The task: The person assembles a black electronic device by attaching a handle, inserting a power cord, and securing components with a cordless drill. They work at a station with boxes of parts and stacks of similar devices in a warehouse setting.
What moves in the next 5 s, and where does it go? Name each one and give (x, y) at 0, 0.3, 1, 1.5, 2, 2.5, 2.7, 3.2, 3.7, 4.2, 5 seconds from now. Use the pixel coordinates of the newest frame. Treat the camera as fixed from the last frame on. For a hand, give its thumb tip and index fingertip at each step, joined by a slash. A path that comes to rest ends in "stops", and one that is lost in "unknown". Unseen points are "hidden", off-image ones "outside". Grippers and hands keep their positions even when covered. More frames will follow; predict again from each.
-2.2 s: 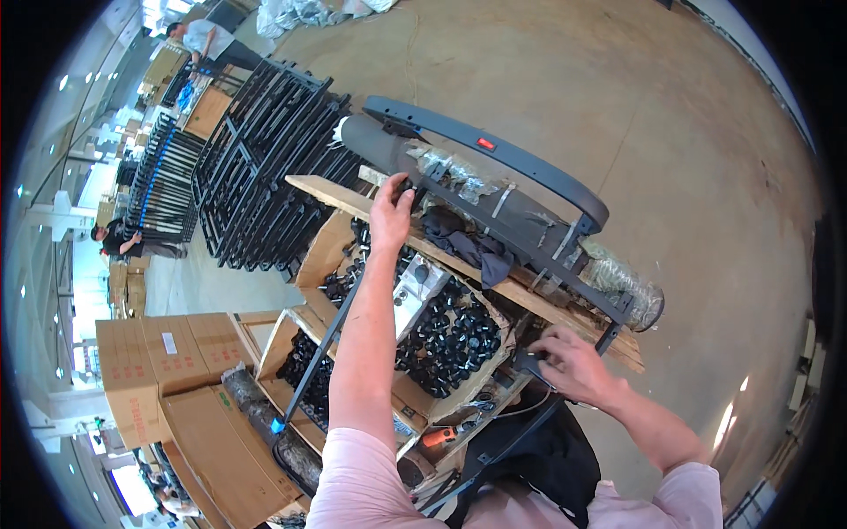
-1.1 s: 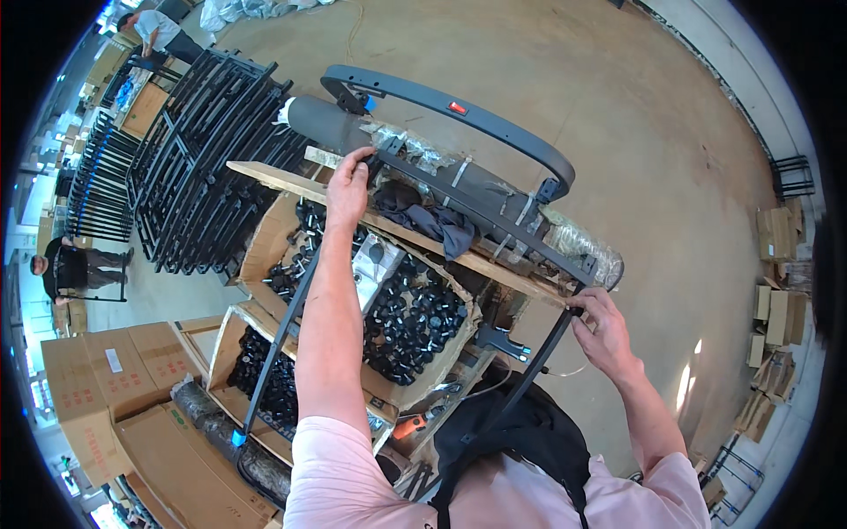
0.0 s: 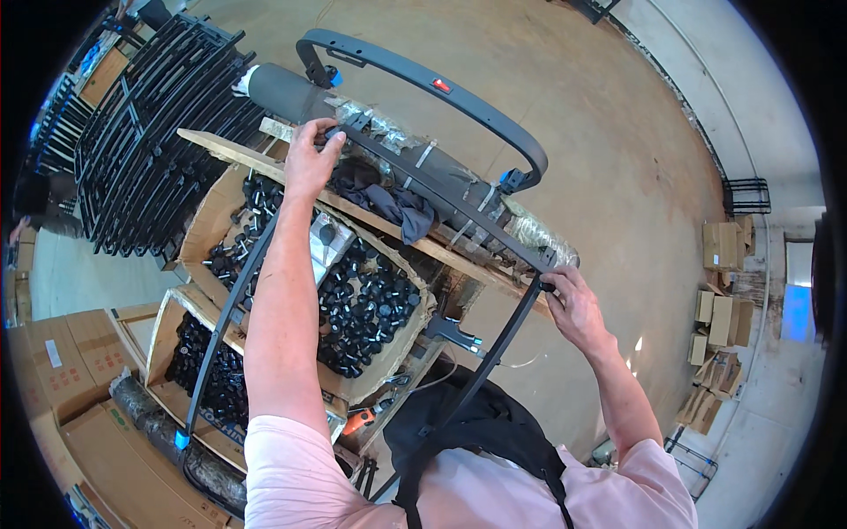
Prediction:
left hand: (337, 136)/(332, 125) (335, 136)/(335, 122) (338, 135)/(335, 122) (337, 134)/(335, 119) (339, 134)/(337, 119) (336, 135)/(337, 117) (332, 136)/(335, 114) (358, 135)/(317, 110) (292, 131)/(263, 124) (326, 126)/(296, 141) (242, 197)/(243, 185)
right hand: (550, 296)/(547, 279) (545, 284)/(552, 270) (548, 294)/(566, 273) (558, 302)/(566, 277) (567, 294)/(567, 285) (567, 297)/(569, 289) (556, 298)/(564, 282) (539, 275)/(562, 285) (536, 276)/(556, 287) (537, 278)/(557, 287) (544, 286)/(559, 278)

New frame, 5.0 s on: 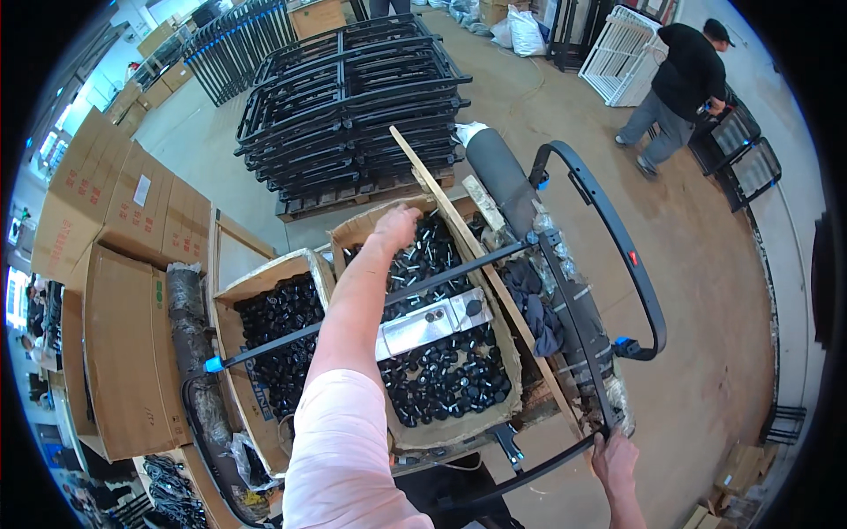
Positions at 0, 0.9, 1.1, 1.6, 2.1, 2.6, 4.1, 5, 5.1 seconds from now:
black threaded foot knob: hidden (404, 228) (400, 305) (318, 432) (319, 485) (346, 505) (424, 510) stops
left hand: (415, 224)/(420, 214) (405, 226)/(399, 222) (407, 304)/(406, 297) (322, 438)/(325, 426) (321, 491)/(322, 480) (352, 509)/(344, 496) (425, 520)/(428, 508) (431, 522)/(433, 504) (433, 524)/(440, 507)
right hand: (600, 440)/(613, 439) (583, 408)/(596, 396) (459, 368)/(468, 334) (365, 339)/(353, 317) (348, 311)/(344, 295) (334, 305)/(353, 297) (330, 304)/(341, 291) stops

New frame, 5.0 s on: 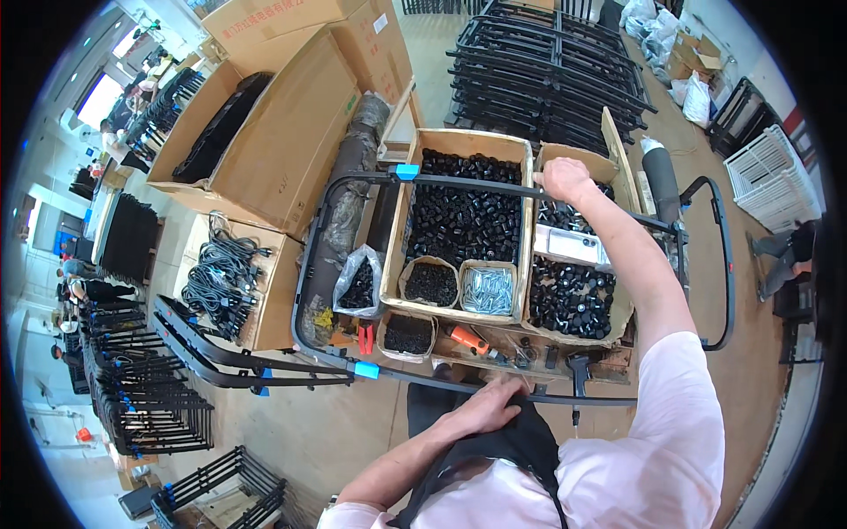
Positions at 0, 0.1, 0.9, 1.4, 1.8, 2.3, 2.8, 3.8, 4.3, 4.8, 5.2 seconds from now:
black power cord: hidden hidden hidden hidden hidden hidden hidden hidden hidden (238, 247) (193, 234)
left hand: (519, 407)/(531, 387) (517, 411)/(531, 396) (520, 401)/(531, 388) (522, 410)/(526, 389) (523, 415)/(534, 384) (522, 410)/(533, 390) (525, 413)/(525, 380) (503, 387)/(514, 363) (237, 263)/(238, 266) (240, 238)/(242, 241) (205, 230)/(208, 228)
right hand: (544, 181)/(553, 180) (543, 180)/(554, 179) (556, 193)/(561, 185) (564, 188)/(566, 184) (556, 184)/(559, 182) (560, 188)/(562, 187) (562, 185)/(562, 184) (535, 253)/(543, 235) (523, 392)/(547, 383) (542, 413)/(559, 394) (553, 399)/(563, 386)

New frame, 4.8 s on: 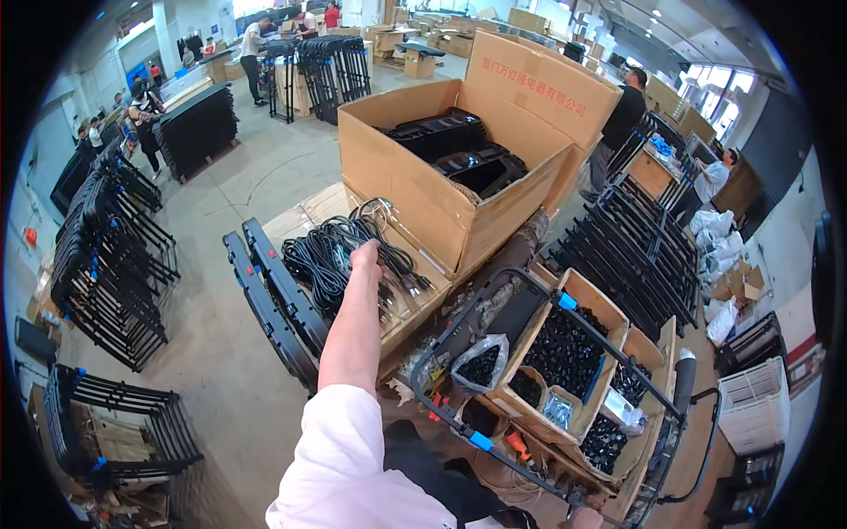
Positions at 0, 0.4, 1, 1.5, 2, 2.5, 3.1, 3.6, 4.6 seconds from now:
black power cord: (367, 247) (358, 204) (422, 164) (532, 407) (546, 428) (519, 432) (536, 432) (533, 450) (557, 508)
left hand: (376, 242)/(375, 246) (375, 213)/(376, 214) (433, 191)/(427, 191) (529, 422)/(520, 414) (531, 446)/(522, 450) (503, 451)/(496, 445) (515, 455)/(511, 462) (519, 458)/(507, 474) (544, 470)/(553, 451)
right hand: (565, 514)/(578, 503) (573, 506)/(580, 499) (575, 504)/(576, 504) (573, 505)/(577, 501) (570, 506)/(575, 501) (559, 498)/(573, 490) (590, 404)/(571, 400) (653, 390)/(648, 387) (568, 511)/(564, 497)

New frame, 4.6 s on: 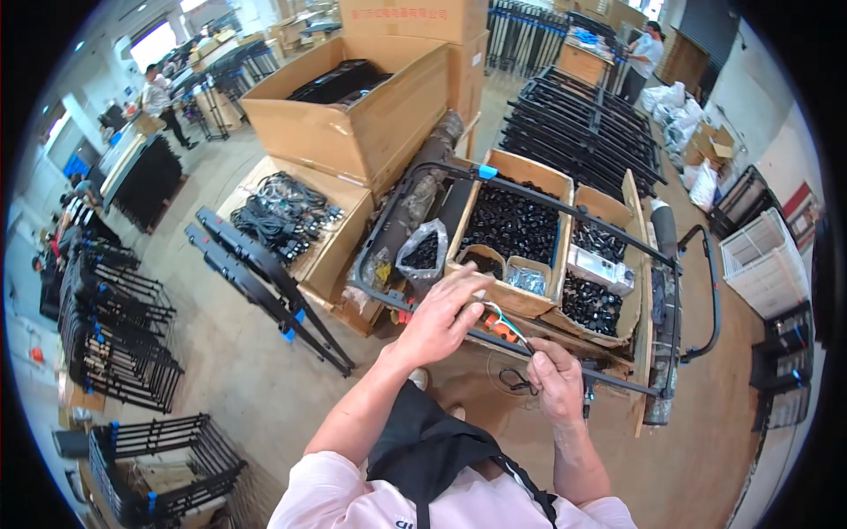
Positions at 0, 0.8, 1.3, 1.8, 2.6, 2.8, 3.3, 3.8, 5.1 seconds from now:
black power cord: (520, 354) (445, 368) (422, 367) (404, 354) (390, 339) (390, 338) (388, 341) (390, 340) (374, 323)
left hand: (479, 308)/(484, 287) (427, 360)/(441, 368) (411, 351)/(421, 348) (396, 331)/(405, 330) (386, 316)/(392, 319) (383, 312)/(389, 315) (388, 315)/(390, 319) (389, 318)/(390, 320) (372, 325)/(377, 330)
right hand: (538, 357)/(528, 343) (463, 385)/(458, 373) (438, 380)/(431, 369) (416, 363)/(414, 356) (397, 346)/(397, 340) (397, 344)/(399, 339) (395, 347)/(398, 343) (395, 351)/(398, 348) (453, 358)/(460, 350)

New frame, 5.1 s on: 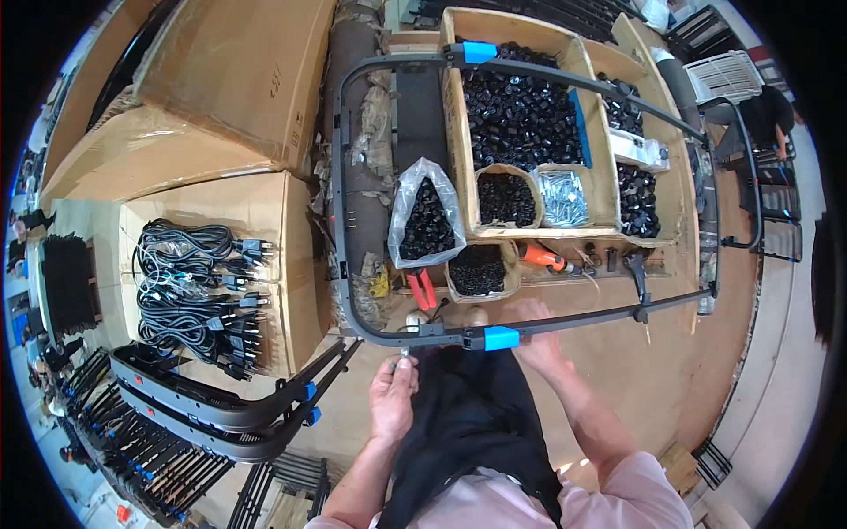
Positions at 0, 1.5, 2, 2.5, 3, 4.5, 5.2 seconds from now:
black power cord: (405, 356) hidden hidden (401, 332) (432, 360) (413, 336) (414, 316)
orange electric screwdriver: (544, 257) (424, 404) (470, 409) (547, 341) (557, 282) (569, 272) (569, 272)
left hand: (405, 361)/(414, 363) (374, 296)/(370, 290) (370, 318)/(373, 312) (406, 336)/(412, 341) (398, 340)/(405, 340) (400, 326)/(405, 320) (417, 367)/(423, 365)
right hand: (508, 329)/(511, 313) (417, 405)/(423, 399) (466, 415)/(477, 404) (542, 353)/(549, 344) (557, 298)/(560, 283) (404, 315)/(421, 310) (445, 201)/(433, 218)

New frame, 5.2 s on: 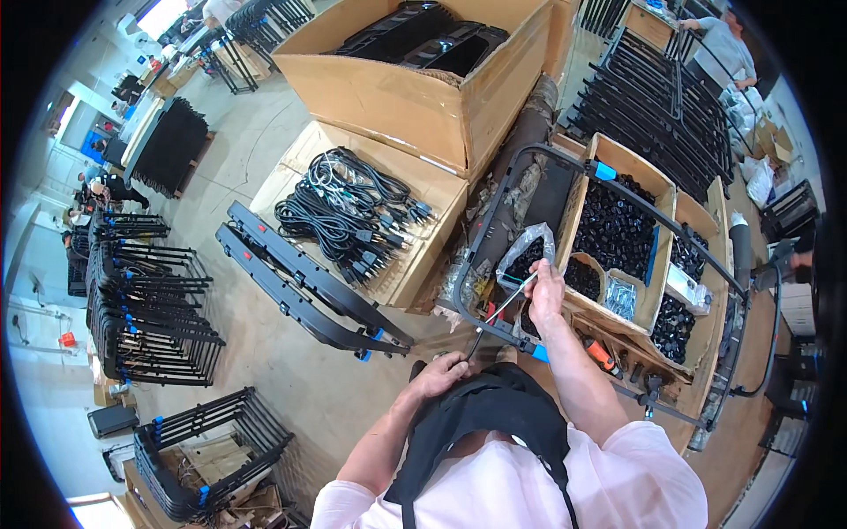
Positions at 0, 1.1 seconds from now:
black power cord: (487, 325) (500, 287)
left hand: (467, 365)/(470, 369) (481, 333)/(486, 337)
right hand: (546, 259)/(533, 266) (509, 264)/(510, 281)

